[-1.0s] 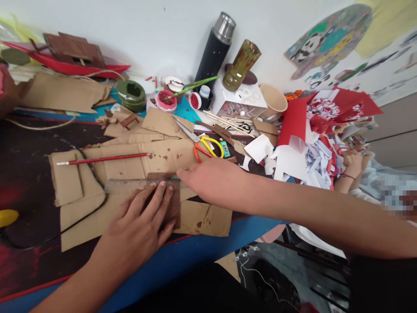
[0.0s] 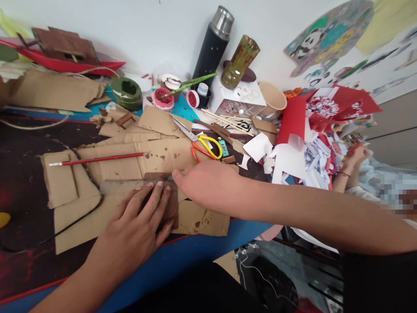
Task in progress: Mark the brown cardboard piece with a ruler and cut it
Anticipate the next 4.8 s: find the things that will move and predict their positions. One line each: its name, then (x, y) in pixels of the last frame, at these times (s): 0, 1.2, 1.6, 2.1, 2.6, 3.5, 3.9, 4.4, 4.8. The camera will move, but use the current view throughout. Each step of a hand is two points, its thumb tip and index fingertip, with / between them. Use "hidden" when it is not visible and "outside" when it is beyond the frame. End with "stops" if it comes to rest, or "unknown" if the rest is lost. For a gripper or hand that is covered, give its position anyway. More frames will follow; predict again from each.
dark green utility knife: (171, 178) (171, 179) (175, 178) (174, 178) (174, 177) (170, 168) stops
clear plastic ruler: (138, 186) (140, 186) (141, 186) (140, 187) (140, 186) (141, 186) (141, 188) (136, 213) (147, 205)
left hand: (167, 218)/(174, 186) (168, 218)/(173, 186) (167, 218)/(172, 185) (167, 218)/(172, 186) (166, 217)/(172, 186) (167, 218)/(172, 186) (167, 218)/(172, 187) (166, 221)/(173, 193) (173, 225)/(172, 194)
right hand: (190, 178)/(181, 175) (193, 179)/(181, 177) (196, 178)/(184, 176) (194, 179)/(183, 176) (194, 181)/(184, 179) (171, 176)/(174, 170) stops

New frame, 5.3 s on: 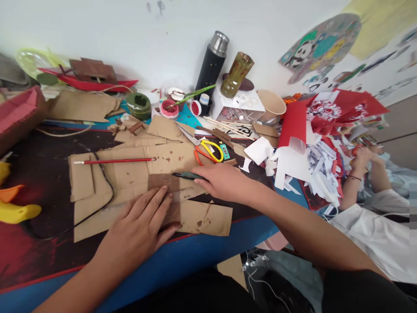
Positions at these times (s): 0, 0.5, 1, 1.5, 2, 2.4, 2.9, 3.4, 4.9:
dark green utility knife: (190, 176) (187, 179) (186, 178) (187, 178) (182, 178) stops

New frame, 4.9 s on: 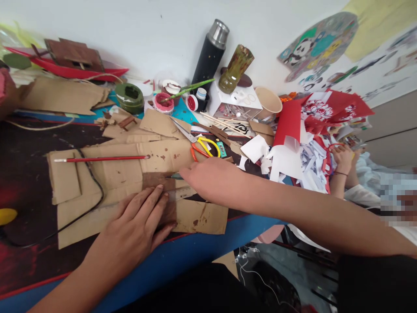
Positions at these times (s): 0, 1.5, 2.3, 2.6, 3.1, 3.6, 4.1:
dark green utility knife: (177, 176) (180, 176) (170, 177) (169, 176) stops
right hand: (197, 177)/(192, 180) (201, 178)/(194, 179) (185, 180)/(181, 180) (185, 178)/(179, 178) stops

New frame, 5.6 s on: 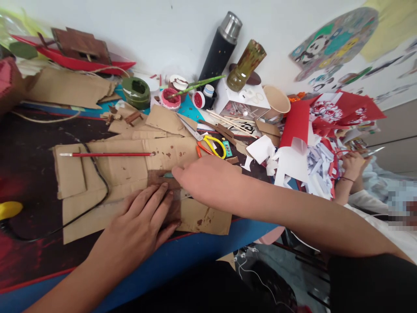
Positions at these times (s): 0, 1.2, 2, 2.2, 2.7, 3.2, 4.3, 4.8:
dark green utility knife: (169, 176) (170, 175) (179, 175) (176, 175) (173, 175) (170, 174) (177, 175) (189, 174)
right hand: (188, 175)/(185, 178) (191, 176)/(184, 178) (201, 178)/(193, 177) (196, 177)/(190, 177) (192, 177)/(185, 177) (191, 176)/(184, 177) (198, 180)/(191, 179) (191, 181)/(187, 177)

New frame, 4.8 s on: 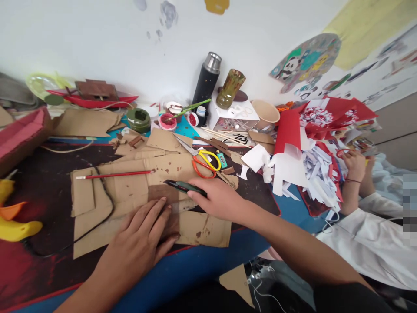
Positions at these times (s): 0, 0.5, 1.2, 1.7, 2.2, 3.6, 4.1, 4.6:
dark green utility knife: (186, 187) (179, 183) (174, 177) (179, 176) (180, 175) (200, 171) (202, 178) (201, 180)
clear plastic ruler: (152, 211) (150, 214) (147, 218) (149, 220) (149, 226) hidden hidden hidden
dark brown cardboard piece: (164, 209) (164, 209) (164, 209) (164, 209) (164, 209) (170, 191) (179, 199) (175, 206)
left hand: (173, 231)/(171, 208) (172, 232)/(169, 212) (173, 235)/(169, 212) (173, 243)/(174, 219) (170, 241)/(176, 225) (164, 189)/(155, 183) (152, 224)/(155, 211) (142, 228)/(156, 214)
right hand: (188, 193)/(185, 190) (176, 194)/(178, 184) (173, 191)/(182, 188) (175, 189)/(189, 187) (178, 187)/(191, 186) (190, 181)/(200, 183) (197, 188)/(207, 188) (196, 189)/(207, 190)

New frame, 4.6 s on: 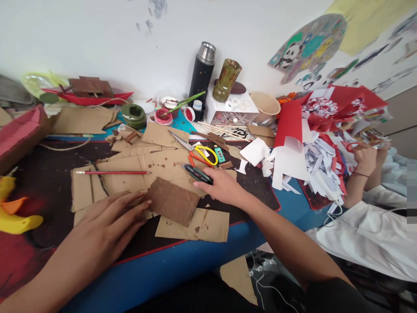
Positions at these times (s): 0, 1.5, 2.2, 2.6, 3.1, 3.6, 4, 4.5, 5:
dark green utility knife: (198, 175) (196, 182) (187, 180) stops
clear plastic ruler: hidden (151, 216) (156, 202) (170, 202) (173, 198) stops
dark brown cardboard piece: (173, 201) (175, 197) (183, 195) stops
left hand: (139, 222)/(153, 208) (105, 231)/(143, 212) (155, 217)/(178, 206) (153, 219)/(171, 205) (161, 220)/(174, 200) (163, 220)/(176, 198) (163, 219)/(177, 197) (164, 219)/(176, 199) (163, 219)/(175, 200)
right hand: (193, 184)/(204, 184) (192, 195)/(196, 186) (185, 189)/(191, 184) stops

